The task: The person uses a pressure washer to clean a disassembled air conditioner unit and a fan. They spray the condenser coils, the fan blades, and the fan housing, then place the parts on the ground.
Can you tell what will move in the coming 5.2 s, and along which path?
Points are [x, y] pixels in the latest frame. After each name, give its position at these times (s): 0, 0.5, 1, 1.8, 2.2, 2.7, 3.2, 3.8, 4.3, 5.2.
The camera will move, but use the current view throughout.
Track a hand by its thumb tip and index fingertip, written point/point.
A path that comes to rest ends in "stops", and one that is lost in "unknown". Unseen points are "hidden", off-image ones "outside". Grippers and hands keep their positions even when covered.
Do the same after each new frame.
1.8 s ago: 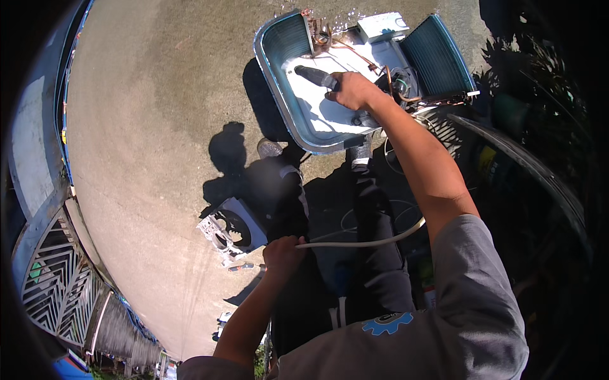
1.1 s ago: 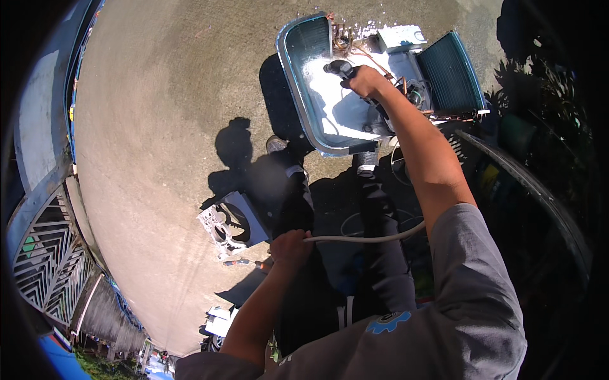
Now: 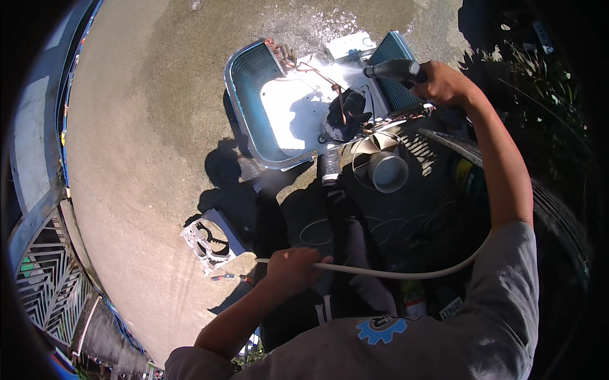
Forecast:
black pressure washer spray gun: [398, 70] [386, 69] [377, 54] [331, 94] [313, 63] [276, 77] [292, 84] [306, 137] [335, 102] [277, 58]
beige pressure washer hose: [404, 275] [422, 269] [422, 264] [399, 290] [389, 310] [346, 288] [336, 304] [323, 356] [330, 351] [339, 349]
left hand: [333, 263]/[313, 267] [356, 280]/[336, 285] [350, 274]/[330, 277] [309, 273]/[285, 284] [287, 278]/[268, 292] [253, 275]/[241, 291] [257, 285]/[248, 294] [244, 295]/[238, 308] [240, 294]/[237, 304] [266, 300]/[254, 309]
right hand: [415, 91]/[418, 79] [404, 87]/[406, 77] [395, 68]/[402, 64] [345, 113]/[353, 102] [328, 87]/[338, 73] [289, 91]/[305, 83] [302, 101]/[316, 91] [306, 155]/[317, 158] [332, 124]/[345, 122] [288, 92]/[309, 80]

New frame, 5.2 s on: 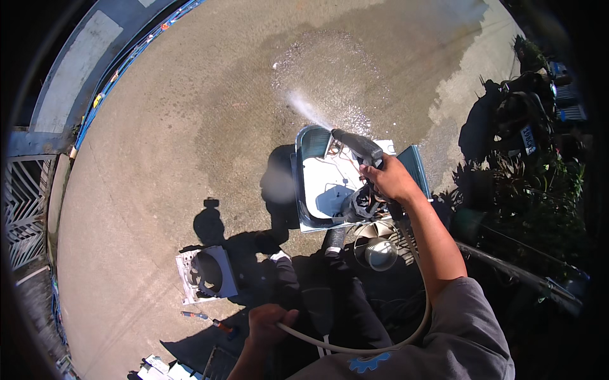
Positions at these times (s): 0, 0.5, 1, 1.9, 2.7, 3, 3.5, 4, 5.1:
black pressure washer spray gun: [361, 146] [344, 131] [281, 159] [259, 149] [276, 115] [368, 138] [366, 165] [385, 161] [349, 173]
beige pressure washer hose: [364, 351] [324, 355] [315, 343] [285, 289] [311, 261] [368, 306] [378, 300] [371, 259] [351, 267]
left hand: [298, 313]/[282, 322] [254, 316]/[244, 326] [246, 321]/[236, 327] [237, 313]/[232, 317] [250, 294]/[245, 291] [280, 295]/[283, 293] [299, 141]/[294, 146] [295, 124]/[301, 129] [282, 167]/[288, 174]
right hand: [364, 169]/[371, 166] [337, 151]/[346, 153] [288, 174]/[303, 171] [268, 153]/[275, 150] [289, 119]/[296, 116] [382, 157]/[391, 155] [375, 186]/[382, 178] [394, 173]/[392, 180] [351, 180]/[353, 187]

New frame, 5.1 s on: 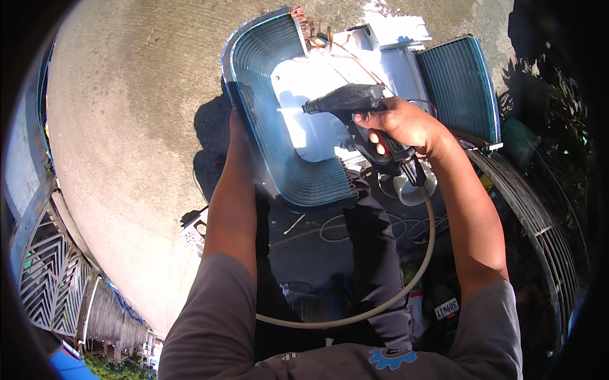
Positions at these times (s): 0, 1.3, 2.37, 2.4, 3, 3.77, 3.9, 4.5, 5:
black pressure washer spray gun: [353, 101] [370, 147] [355, 129] [354, 125] [423, 218] [319, 238] [324, 239] [350, 251] [379, 299]
beige pressure washer hose: [357, 318] [374, 346] [397, 323] [400, 321] [396, 355] [295, 332] [299, 332] [328, 342] [359, 372]
left hand: [239, 98]/[256, 100] [273, 149]/[292, 142] [298, 184]/[312, 181] [302, 181]/[315, 177] [290, 169]/[296, 168] [259, 200]/[265, 197] [263, 203]/[269, 199] [293, 199]/[298, 196] [255, 174]/[270, 167]
right hand: [358, 118]/[365, 129] [378, 167]/[390, 176] [372, 135]/[389, 144] [372, 131]/[390, 142] [433, 267]/[440, 236] [310, 258]/[321, 251] [317, 260]/[327, 253] [348, 273]/[356, 263] [379, 329]/[386, 308]

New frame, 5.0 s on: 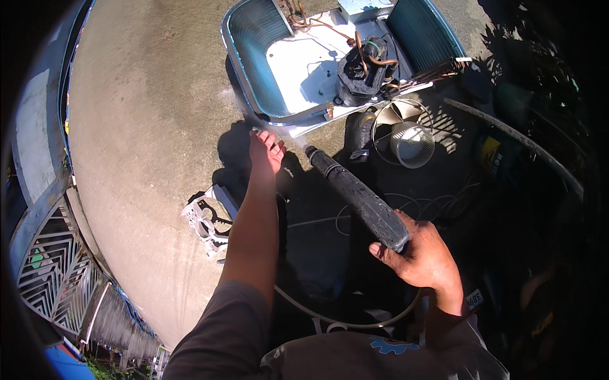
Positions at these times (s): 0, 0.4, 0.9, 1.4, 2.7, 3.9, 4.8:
black pressure washer spray gun: [369, 204] [384, 47] outside outside [304, 40] [417, 10] [304, 53]
beige pressure washer hose: [357, 326] [391, 275] [448, 209] [412, 210] [233, 192] [376, 269] [349, 339]
left hand: [251, 131]/[267, 131] [239, 68]/[233, 73] [238, 79]/[232, 81] [216, 19]/[217, 27] [225, 33]/[229, 38] [288, 251]/[287, 232] [246, 375]/[237, 360]
right hand: [377, 251]/[382, 222] [398, 67]/[394, 80] [424, 7]/[434, 29] outside/[389, 19] [300, 49]/[298, 63] [421, 30]/[437, 63] [316, 99]/[350, 88]

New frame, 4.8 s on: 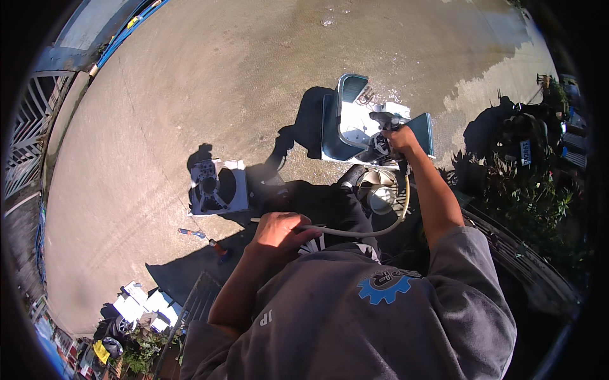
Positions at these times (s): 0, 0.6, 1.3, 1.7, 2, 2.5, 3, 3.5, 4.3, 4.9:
black pressure washer spray gun: [386, 122] [318, 122] [301, 135] [311, 107] [314, 100] [310, 125] [378, 125] [385, 127] [397, 140] [387, 144]
beige pressure washer hose: [371, 234] [304, 237] [290, 243] [277, 225] [280, 221] [285, 243] [327, 250] [375, 241] [417, 242] [400, 248]
left hand: [316, 237]/[307, 228] [247, 253]/[242, 248] [236, 251]/[233, 249] [229, 249]/[226, 248] [230, 249]/[227, 248] [234, 247]/[232, 245] [273, 245]/[266, 239] [331, 241]/[320, 238] [384, 242]/[375, 240] [373, 245]/[364, 245]
right hand: [382, 138]/[391, 141] [316, 135]/[326, 135] [301, 146]/[308, 146] [300, 119]/[313, 121] [304, 112]/[317, 114] [307, 136]/[317, 138] [371, 133]/[372, 144] [381, 136]/[382, 141] [401, 149]/[403, 154] [391, 155]/[391, 158]

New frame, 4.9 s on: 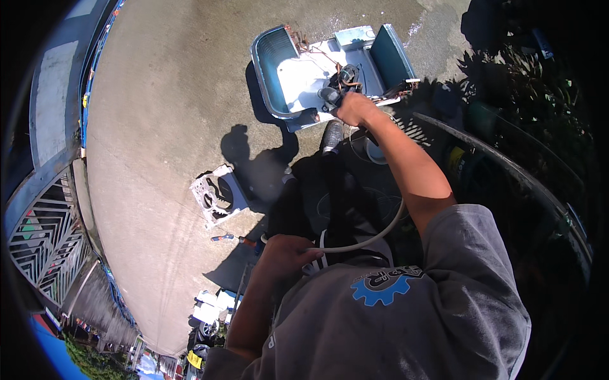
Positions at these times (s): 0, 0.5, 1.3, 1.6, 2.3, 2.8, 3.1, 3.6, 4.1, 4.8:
black pressure washer spray gun: [331, 97] [350, 143] [277, 157] [269, 145] [305, 81] [325, 94] [319, 79] [321, 85] [303, 69] [322, 79]
beige pressure washer hose: [371, 240] [344, 265] [291, 280] [278, 280] [356, 226] [414, 208] [381, 232] [321, 262] [344, 200] [325, 177]
left hand: [320, 254]/[314, 252] [290, 270]/[282, 264] [249, 283]/[247, 276] [238, 271]/[229, 263] [273, 232]/[264, 237] [293, 229]/[278, 235] [279, 226]/[270, 233] [260, 220]/[262, 230] [278, 219]/[268, 226] [258, 190]/[264, 182]
right hand: [341, 110]/[348, 110] [347, 160]/[359, 155] [275, 171]/[288, 164] [268, 165]/[284, 158] [313, 91]/[319, 97] [329, 107]/[338, 99] [312, 95]/[324, 99] [312, 99]/[322, 99] [312, 82]/[318, 79] [337, 82]/[329, 77]

